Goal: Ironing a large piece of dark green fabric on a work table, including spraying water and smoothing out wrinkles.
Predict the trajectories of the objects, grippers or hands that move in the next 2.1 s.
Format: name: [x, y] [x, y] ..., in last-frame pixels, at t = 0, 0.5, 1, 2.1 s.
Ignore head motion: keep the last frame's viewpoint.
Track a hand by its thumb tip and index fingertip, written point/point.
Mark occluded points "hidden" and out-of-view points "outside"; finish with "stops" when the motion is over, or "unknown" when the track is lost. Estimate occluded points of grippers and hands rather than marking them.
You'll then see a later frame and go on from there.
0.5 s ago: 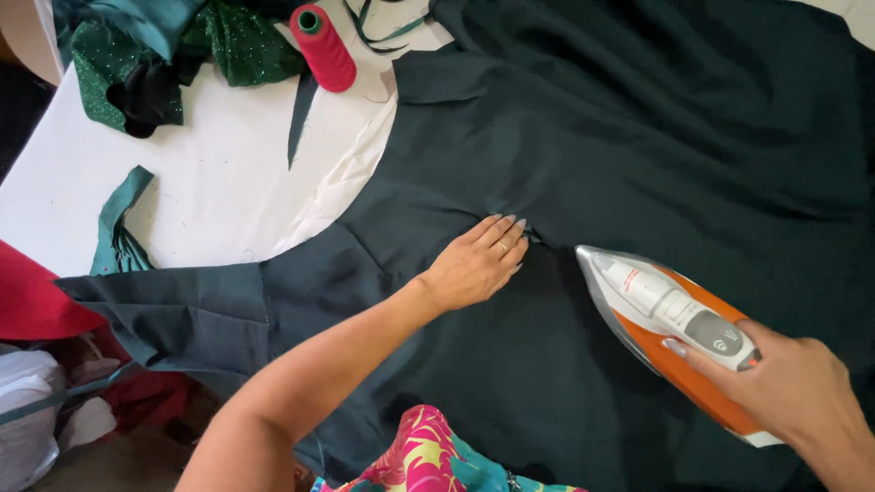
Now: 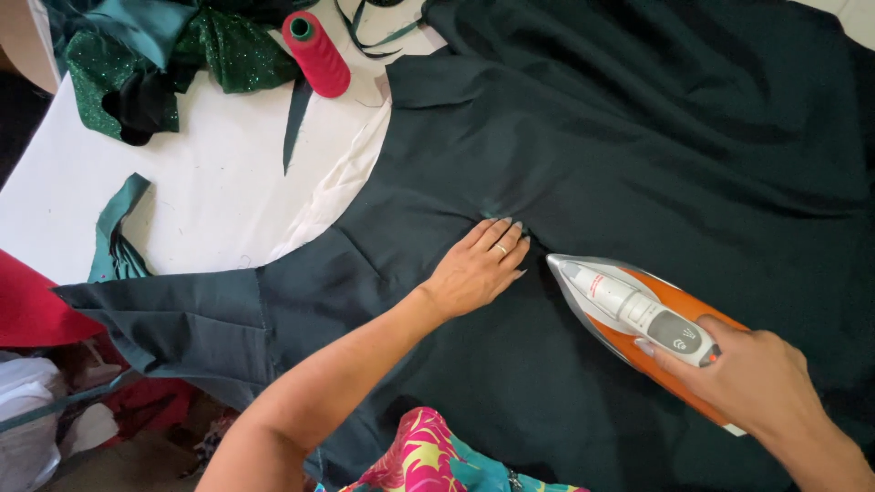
orange and white steam iron: [647, 332] [624, 312] [621, 307] [605, 298]
left hand: [525, 271]/[528, 240] [523, 271]/[525, 240] [520, 272]/[523, 240] [486, 222]/[479, 228]
right hand: [653, 353]/[698, 346] [634, 335]/[675, 320] [627, 321]/[666, 303] [604, 307]/[636, 286]

